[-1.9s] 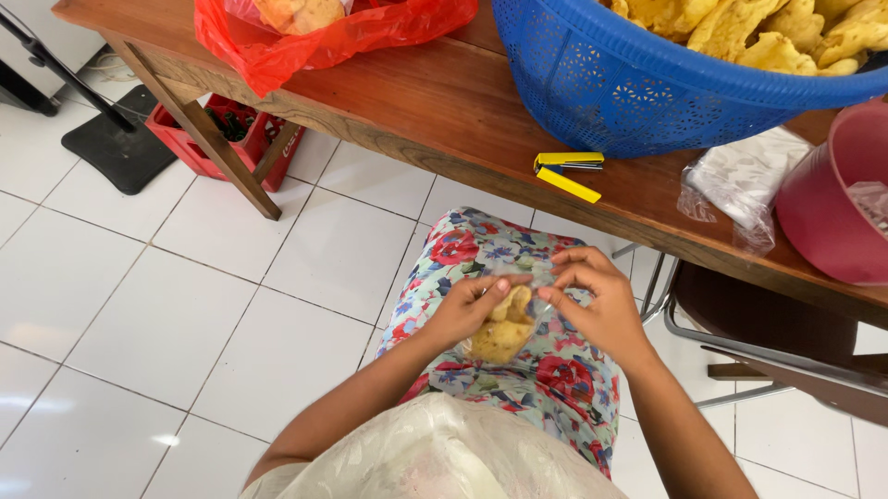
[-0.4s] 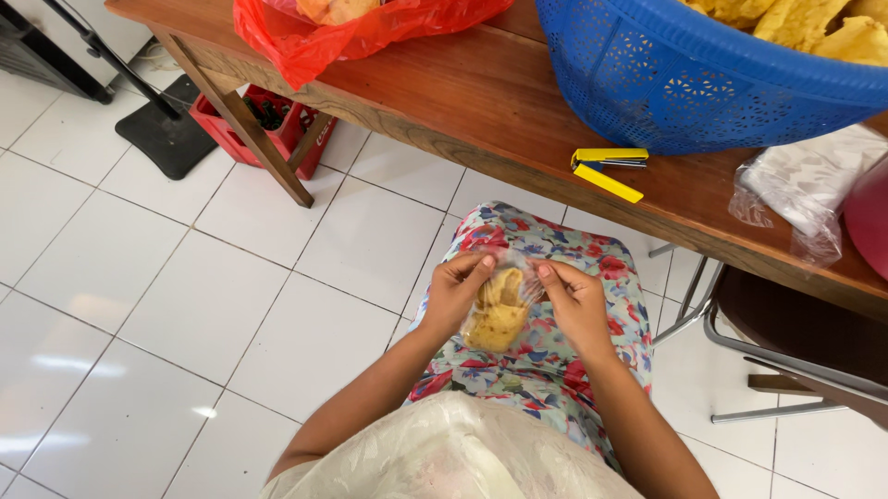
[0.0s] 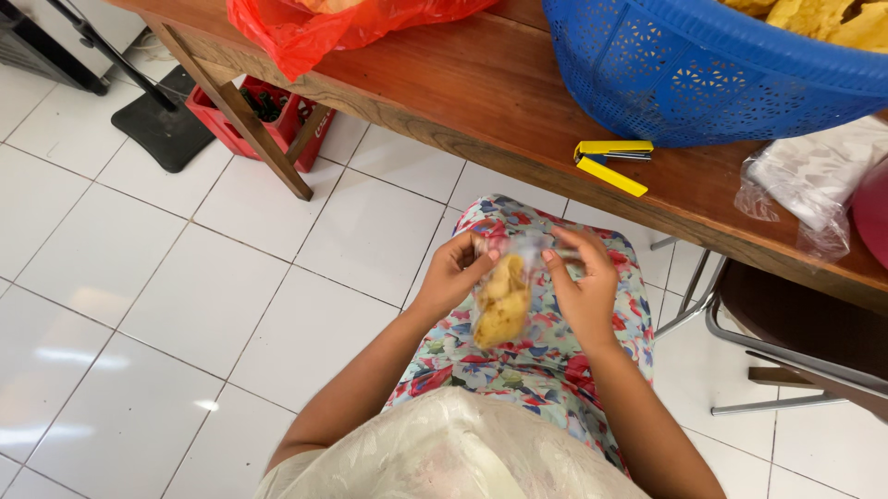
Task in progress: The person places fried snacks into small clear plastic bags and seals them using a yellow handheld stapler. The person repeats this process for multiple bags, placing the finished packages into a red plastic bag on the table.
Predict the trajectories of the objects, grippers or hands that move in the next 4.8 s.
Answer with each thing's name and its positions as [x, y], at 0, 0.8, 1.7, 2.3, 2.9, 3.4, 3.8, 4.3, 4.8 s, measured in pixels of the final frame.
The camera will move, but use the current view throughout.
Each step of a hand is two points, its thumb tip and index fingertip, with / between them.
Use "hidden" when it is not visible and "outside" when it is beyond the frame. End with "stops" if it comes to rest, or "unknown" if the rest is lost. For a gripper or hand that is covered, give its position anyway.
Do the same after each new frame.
clear plastic bag of fried snacks: [502, 297] [500, 291] [499, 314] [501, 317] [505, 312] [504, 313] [511, 290] [500, 295] [503, 311]
left hand: [494, 254]/[485, 260] [500, 245]/[499, 244] [481, 252]/[484, 247] [494, 260]/[496, 242] [490, 258]/[493, 255] [503, 272]/[496, 264] [533, 259]/[538, 235] [520, 258]/[525, 242] [517, 270]/[519, 263]
right hand: [548, 251]/[555, 233] [544, 253]/[528, 249] [541, 262]/[533, 256] [542, 268]/[541, 253] [545, 271]/[540, 267] [548, 284]/[539, 276] [545, 257]/[540, 255] [532, 264]/[528, 256] [533, 269]/[533, 268]

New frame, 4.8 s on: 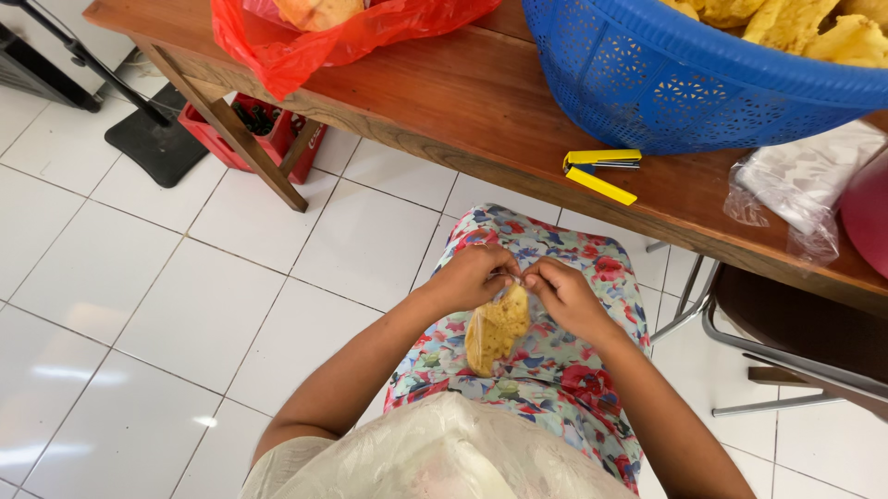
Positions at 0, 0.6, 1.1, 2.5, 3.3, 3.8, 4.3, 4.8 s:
clear plastic bag of fried snacks: [497, 324] [502, 323] [498, 325] [383, 291] [502, 295] [511, 312] [513, 320] [493, 317]
yellow stapler: [601, 172] [601, 172] [601, 172] [575, 167] [565, 244] [549, 257] [548, 262] [540, 268]
left hand: [509, 283]/[511, 275] [493, 278]/[505, 254] [512, 281]/[518, 282] [361, 212]/[358, 216] [503, 284]/[501, 274] [515, 298]/[508, 290] [519, 306]/[508, 297] [519, 311]/[512, 293]
right hand: [526, 281]/[526, 280] [527, 283]/[526, 286] [523, 281]/[521, 282] [553, 183]/[575, 159] [610, 197]/[578, 207] [567, 213]/[551, 224] [560, 217]/[548, 232] [541, 226]/[537, 239]

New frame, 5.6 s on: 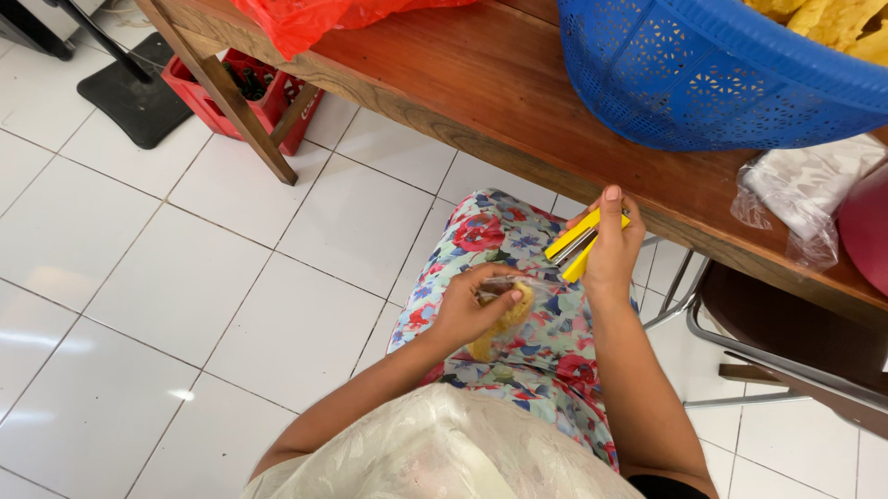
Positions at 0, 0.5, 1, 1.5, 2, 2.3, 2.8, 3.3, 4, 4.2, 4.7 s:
clear plastic bag of fried snacks: [505, 313] [511, 313] [512, 316] [505, 316] [503, 316] [502, 314] [495, 325] stops
yellow stapler: [580, 243] [566, 256] [559, 260] [555, 263] [553, 266] [552, 266] [553, 265] [551, 253] [562, 253] [555, 253] [549, 257]
left hand: [519, 295]/[520, 278] [521, 301]/[527, 284] [523, 305]/[528, 289] [535, 308]/[527, 292] [530, 303]/[527, 292] [528, 303]/[526, 292] [533, 298]/[522, 273] [535, 294]/[524, 287] [526, 293]/[522, 285] stops
right hand: [614, 189]/[594, 207] [585, 200]/[569, 222] [570, 203]/[558, 227] [565, 209]/[555, 232] [562, 212]/[552, 232] [560, 212]/[548, 231] [565, 211]/[552, 229] [538, 225]/[542, 236] [569, 209]/[557, 230] [555, 211]/[548, 231] [546, 216]/[538, 237]

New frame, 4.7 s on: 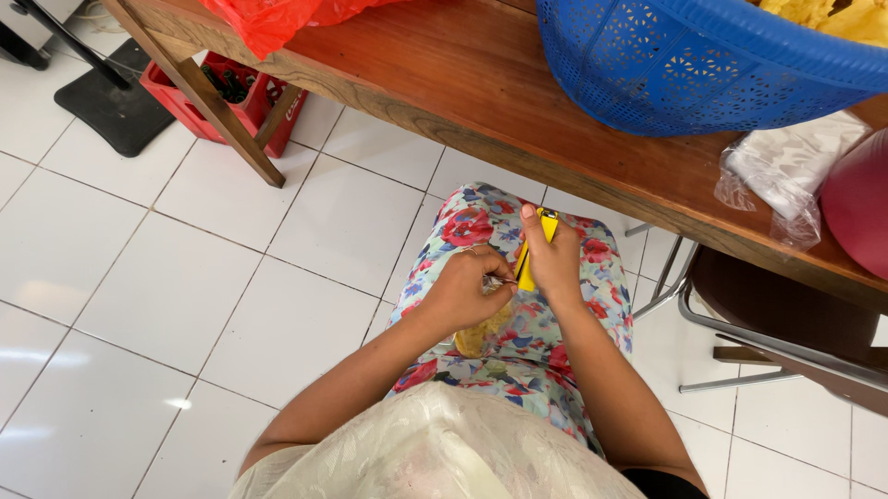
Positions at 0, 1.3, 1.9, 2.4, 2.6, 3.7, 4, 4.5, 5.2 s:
clear plastic bag of fried snacks: [481, 327] [481, 329] [480, 328] [476, 337] [476, 335] [493, 312] [487, 312] [508, 316] [522, 321]
yellow stapler: [534, 249] [534, 250] [535, 246] [534, 242] [534, 241] [555, 249] [547, 252] [559, 246] [549, 256]
left hand: [512, 290]/[508, 281] [509, 290]/[505, 285] [521, 292]/[511, 280] [520, 291]/[510, 281] [520, 290]/[511, 280] [513, 304]/[517, 276] [480, 286]/[496, 266] [505, 285]/[506, 273] [520, 299]/[517, 287]
right hand: [528, 208]/[523, 230] [527, 209]/[521, 235] [524, 211]/[522, 236] [517, 212]/[525, 243] [516, 213]/[524, 243] [572, 216]/[551, 225] [559, 221]/[541, 230] [596, 212]/[557, 225] [548, 242]/[540, 241]

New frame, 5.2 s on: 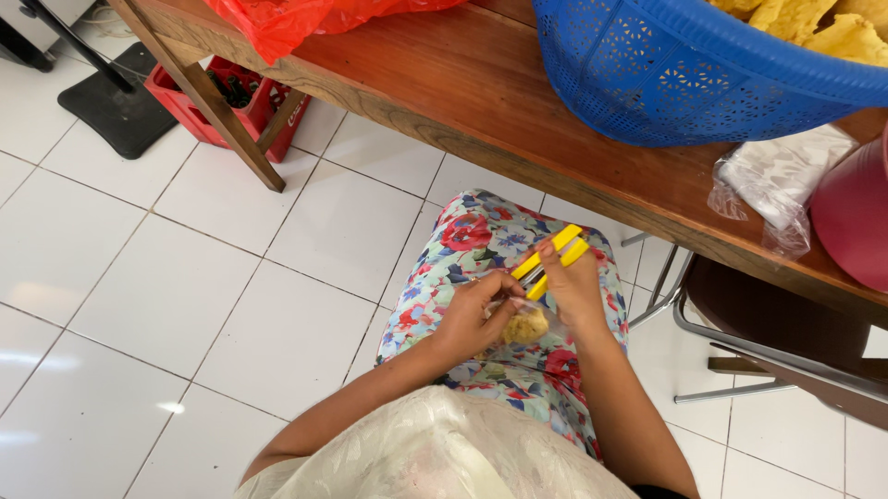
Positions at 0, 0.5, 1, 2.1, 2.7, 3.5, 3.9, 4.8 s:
yellow stapler: [549, 261] [551, 258] [548, 259] [541, 259] [540, 261] [629, 268] [623, 274] [580, 279]
left hand: [520, 302]/[518, 290] [508, 297]/[508, 291] [507, 295]/[504, 286] [521, 302]/[512, 284] [523, 304]/[514, 280] [526, 320]/[524, 309] [520, 313]/[517, 306] [545, 312]/[555, 266]
right hand: [548, 246]/[541, 247] [532, 240]/[539, 248] [531, 240]/[538, 248] [523, 237]/[534, 262] [529, 234]/[533, 257] [659, 245]/[630, 243] [661, 252]/[619, 250] [649, 244]/[571, 259]

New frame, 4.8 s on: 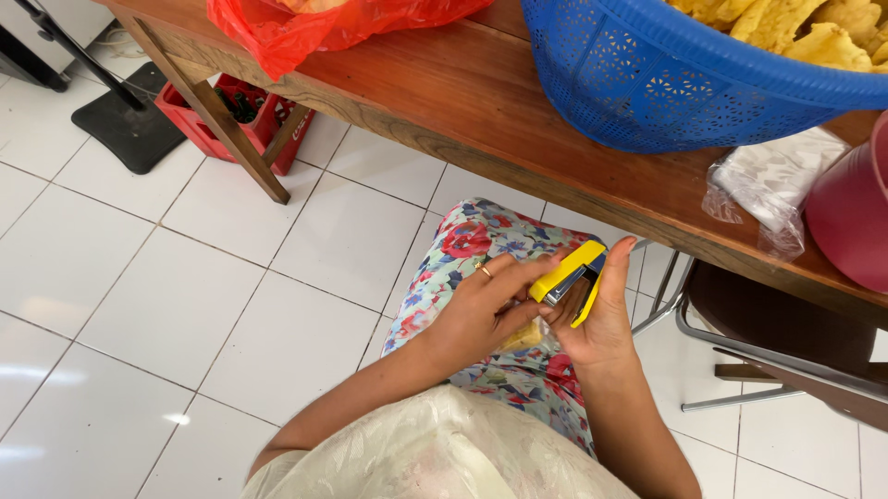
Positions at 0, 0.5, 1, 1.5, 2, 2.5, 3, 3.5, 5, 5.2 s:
clear plastic bag of fried snacks: [524, 335] [502, 337] [496, 378] [499, 385] [507, 377] [533, 403] [542, 415] [543, 413] [460, 346] [459, 346]
yellow stapler: [573, 279] [535, 293] [534, 338] [532, 340] [546, 311] [583, 369] [591, 381] [593, 387] [563, 382] [561, 381]
left hand: [539, 311]/[548, 265] [516, 295]/[521, 267] [512, 320]/[529, 295] [504, 310]/[531, 301] [519, 296]/[525, 280] [548, 380]/[556, 335] [560, 404]/[561, 357] [558, 403]/[563, 355] [562, 415]/[569, 371] [560, 414]/[570, 373]
right hand: [640, 244]/[565, 260] [623, 290]/[557, 259] [530, 388]/[552, 353] [520, 394]/[546, 352] [566, 333]/[570, 297] [556, 377]/[564, 348] [567, 387]/[569, 362] [569, 398]/[571, 365] [573, 391]/[589, 383] [571, 395]/[585, 384]

